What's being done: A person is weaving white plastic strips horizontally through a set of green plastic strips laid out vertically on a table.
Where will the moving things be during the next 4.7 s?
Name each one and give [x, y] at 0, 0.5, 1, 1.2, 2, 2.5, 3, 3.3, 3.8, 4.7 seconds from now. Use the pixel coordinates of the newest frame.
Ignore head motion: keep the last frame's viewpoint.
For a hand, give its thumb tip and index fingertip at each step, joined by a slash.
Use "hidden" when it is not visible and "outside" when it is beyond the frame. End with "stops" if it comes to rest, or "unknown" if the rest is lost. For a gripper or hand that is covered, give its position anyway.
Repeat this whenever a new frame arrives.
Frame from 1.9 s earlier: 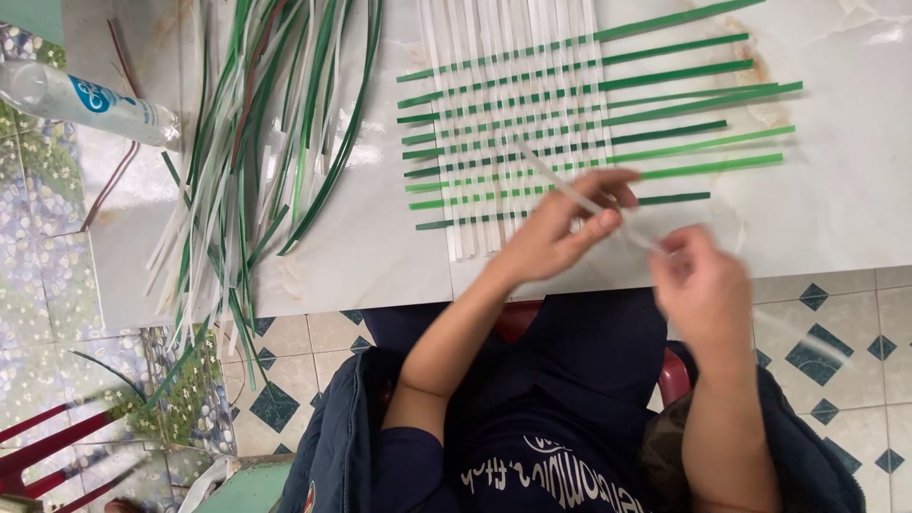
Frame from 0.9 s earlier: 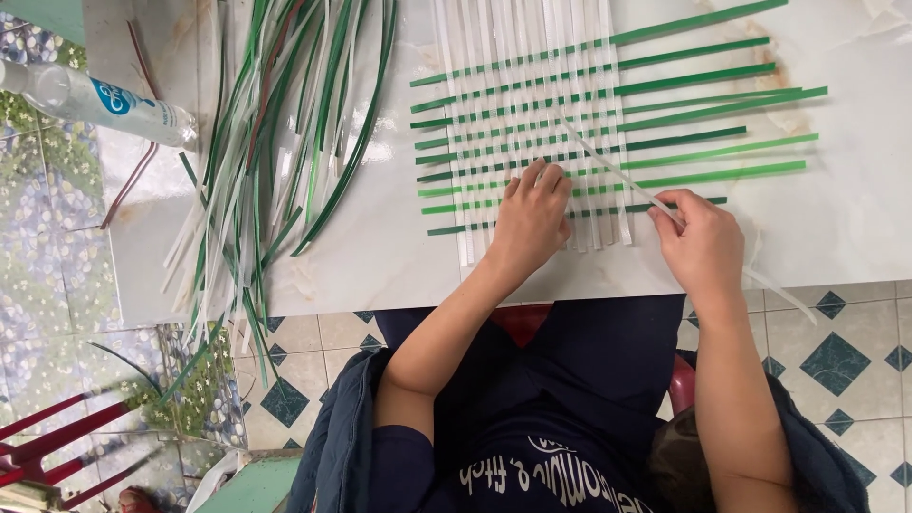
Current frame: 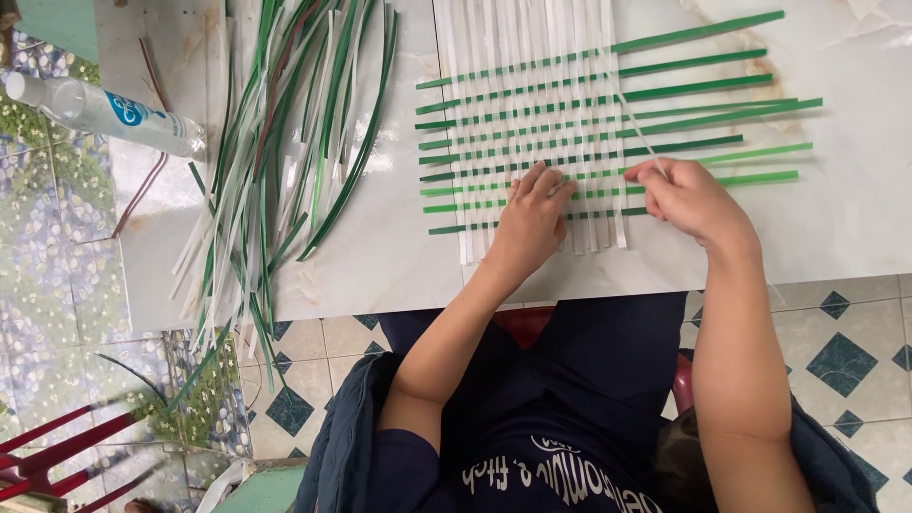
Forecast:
translucent white plastic strip: [670, 182] [675, 177] [771, 274] [802, 303] [782, 261] [758, 268] [753, 259] [752, 251] [744, 248] [727, 239]
left hand: [551, 217]/[570, 188] [550, 217]/[572, 189] [555, 210]/[570, 187] [601, 210]/[610, 182] [636, 191]/[669, 164] [643, 191]/[674, 151] [625, 150]/[661, 131] [622, 144]/[654, 139] [625, 144]/[652, 139] [631, 142]/[652, 135]
right hand: [645, 172]/[630, 176] [652, 140]/[634, 154] [795, 286]/[789, 302] [818, 310]/[808, 316] [794, 255]/[798, 297] [756, 266]/[748, 269] [747, 263]/[755, 242] [749, 261]/[749, 243] [744, 256]/[742, 238] [720, 239]/[720, 224]

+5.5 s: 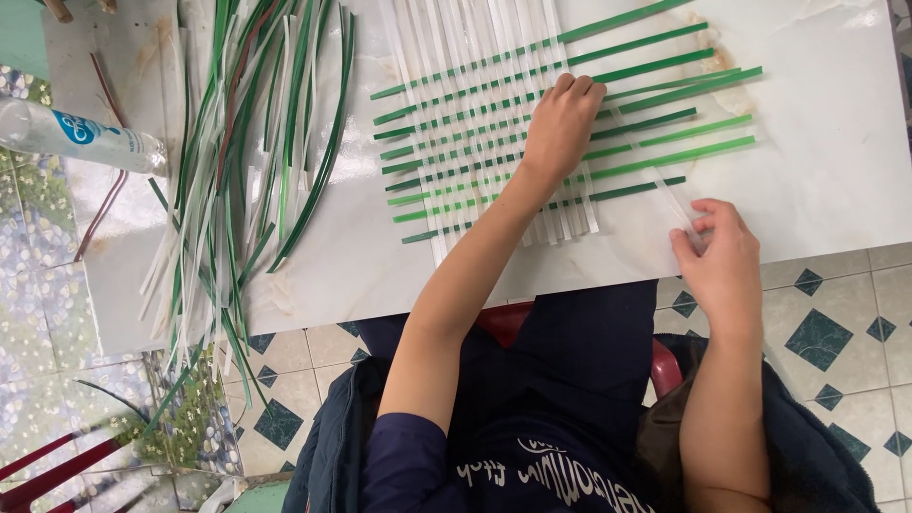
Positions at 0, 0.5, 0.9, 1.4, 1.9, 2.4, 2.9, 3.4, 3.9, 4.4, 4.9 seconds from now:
translucent white plastic strip: [690, 228] [686, 221] [678, 214] [668, 210] [676, 211] [678, 206] [679, 207] [678, 206] [677, 205] [671, 202] [657, 195]
left hand: [558, 114]/[588, 111] [562, 112]/[593, 99] [564, 108]/[594, 99] [571, 103]/[600, 80] [578, 107]/[602, 74] [555, 77]/[589, 38] [557, 75]/[585, 53] [559, 72]/[584, 56] [574, 63]/[582, 56] [591, 64]/[586, 58] [575, 69]/[583, 40]
right hand: [678, 233]/[691, 210] [685, 230]/[687, 221] [673, 221]/[676, 211] [672, 218]/[669, 196] [684, 234]/[679, 207] [686, 231]/[686, 210] [684, 229]/[688, 210] [689, 230]/[687, 214] [690, 230]/[687, 214] [684, 228]/[679, 209] [666, 219]/[663, 194]

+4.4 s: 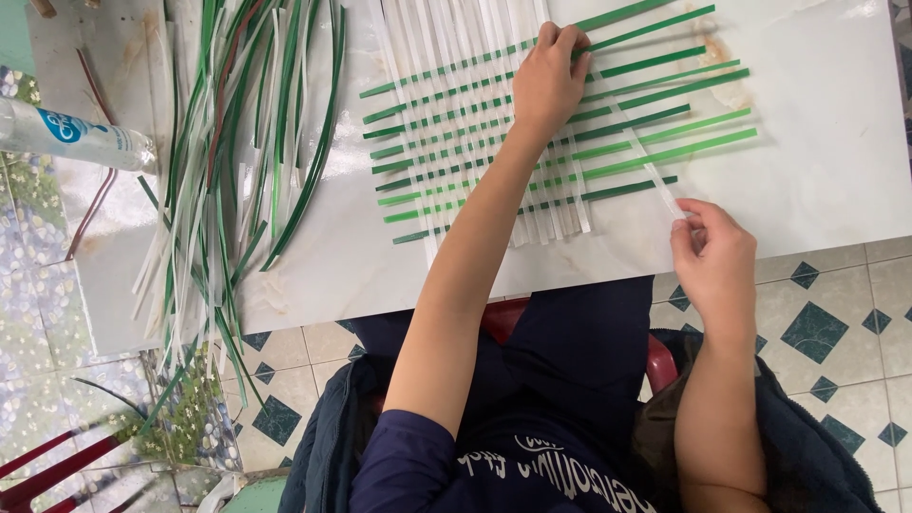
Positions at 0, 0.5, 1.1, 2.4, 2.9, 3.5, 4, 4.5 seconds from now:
translucent white plastic strip: [667, 197] [653, 190] [652, 187] [642, 179] [634, 178] [614, 149] [595, 116] [587, 95]
left hand: [586, 55]/[581, 49] [570, 61]/[578, 31] [574, 60]/[579, 35] [577, 60]/[570, 19] [565, 117]/[541, 68] [574, 151]/[545, 83] stops
right hand: [679, 223]/[675, 204] [662, 214]/[658, 189] [681, 237]/[674, 233] [663, 226]/[657, 218] [649, 262]/[655, 238] [629, 216]/[640, 196] [628, 207]/[625, 204] [622, 215]/[620, 218]

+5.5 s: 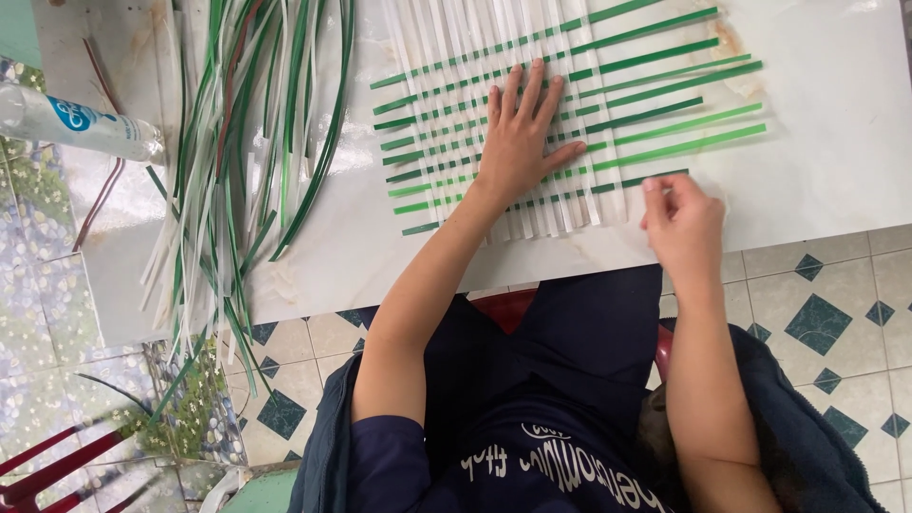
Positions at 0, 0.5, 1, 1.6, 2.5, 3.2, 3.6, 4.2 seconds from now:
right hand: [647, 181]/[644, 195] [627, 120]/[607, 119] [606, 113]/[589, 116] [602, 118]/[589, 115] [610, 229]/[599, 194] [613, 222]/[604, 190] [613, 220]/[603, 186] [617, 165]/[599, 138]

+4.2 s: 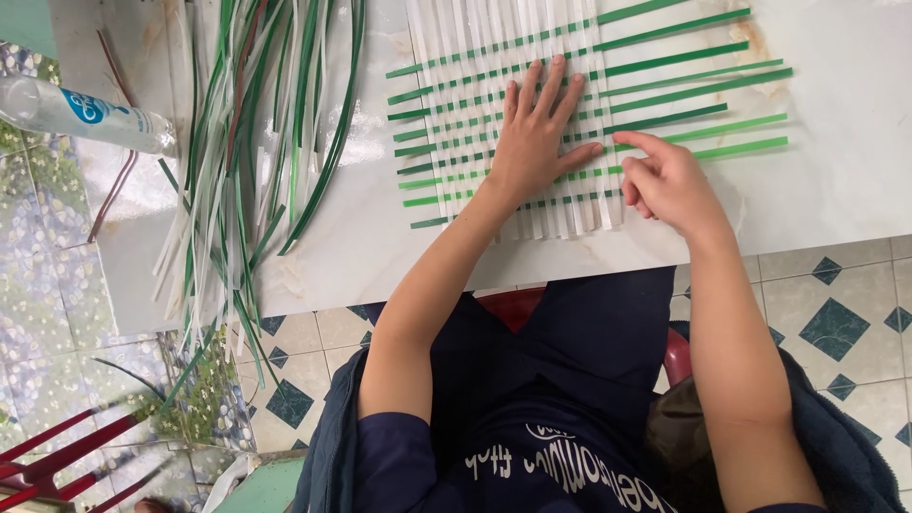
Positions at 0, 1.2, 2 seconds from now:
right hand: [631, 163]/[614, 135] [616, 108]/[603, 83] [596, 317]/[554, 298]

